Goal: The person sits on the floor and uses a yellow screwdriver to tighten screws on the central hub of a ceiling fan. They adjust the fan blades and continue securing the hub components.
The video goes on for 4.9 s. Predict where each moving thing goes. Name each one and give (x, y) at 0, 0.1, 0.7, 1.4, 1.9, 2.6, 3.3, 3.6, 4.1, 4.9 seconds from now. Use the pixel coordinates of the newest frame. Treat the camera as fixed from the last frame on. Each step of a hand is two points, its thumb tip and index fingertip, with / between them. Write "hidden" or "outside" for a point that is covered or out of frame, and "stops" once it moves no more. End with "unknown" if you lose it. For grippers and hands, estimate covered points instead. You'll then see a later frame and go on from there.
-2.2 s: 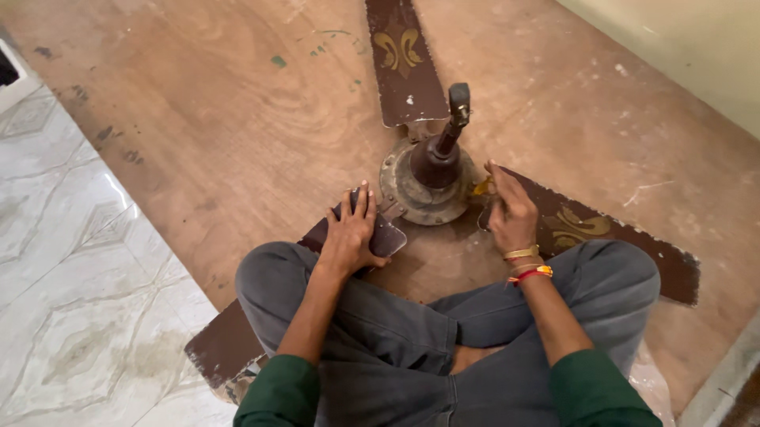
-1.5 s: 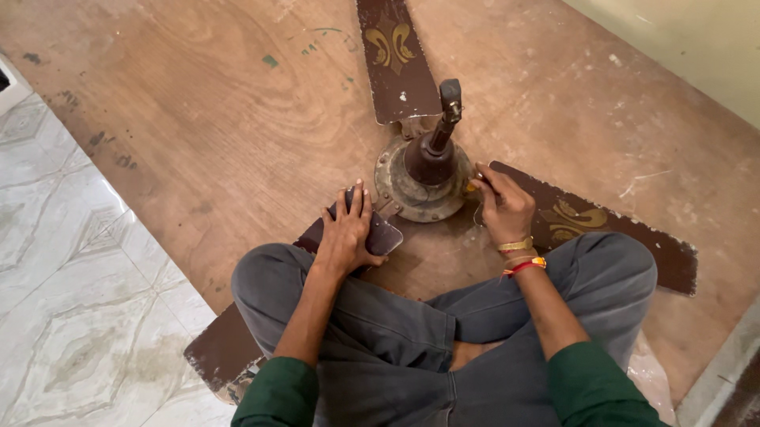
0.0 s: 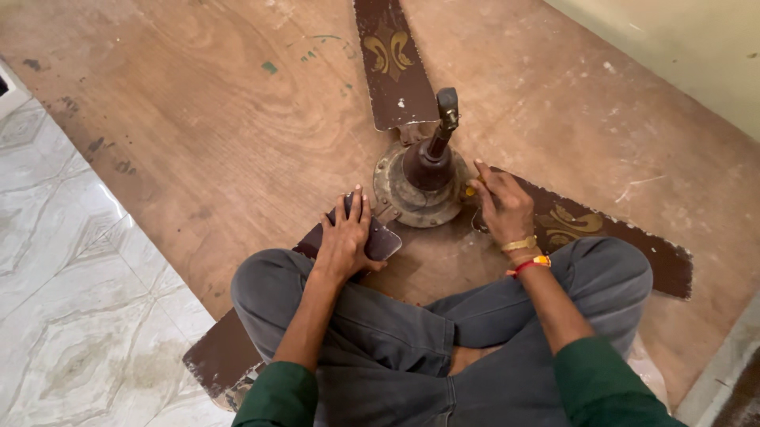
yellow screwdriver: (471, 189) (471, 189) (470, 190) (472, 190) (491, 177) (484, 176) (485, 175) (485, 174) (480, 177) (479, 180)
right hand: (476, 183)/(478, 162) (479, 186)/(476, 165) (485, 193)/(474, 168) (486, 183)/(481, 170) (509, 171)/(511, 161) (501, 166)/(505, 158) (500, 164)/(504, 155) (490, 163)/(500, 156) (484, 177)/(479, 150) (492, 181)/(489, 158)

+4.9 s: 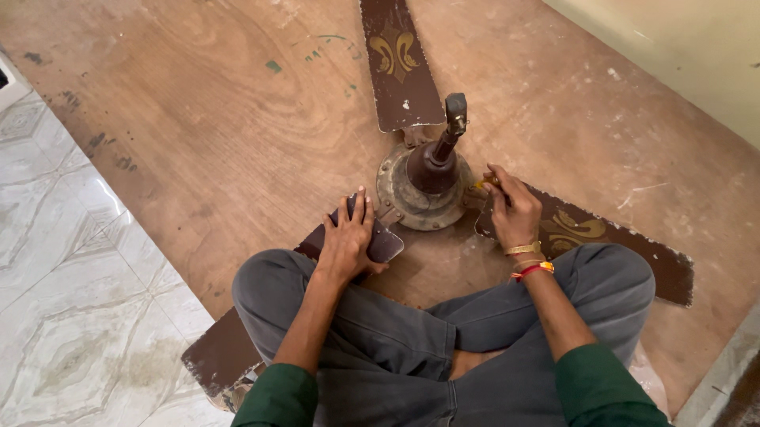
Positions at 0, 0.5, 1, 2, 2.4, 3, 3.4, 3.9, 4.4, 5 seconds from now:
right hand: (495, 185)/(493, 162) (492, 178)/(491, 154) (487, 177)/(483, 152) (484, 170)/(486, 152) (485, 174)/(487, 159) (490, 171)/(489, 156) (486, 172)/(484, 161) (481, 167)/(498, 175) (479, 162)/(500, 172) (488, 178)/(484, 178)

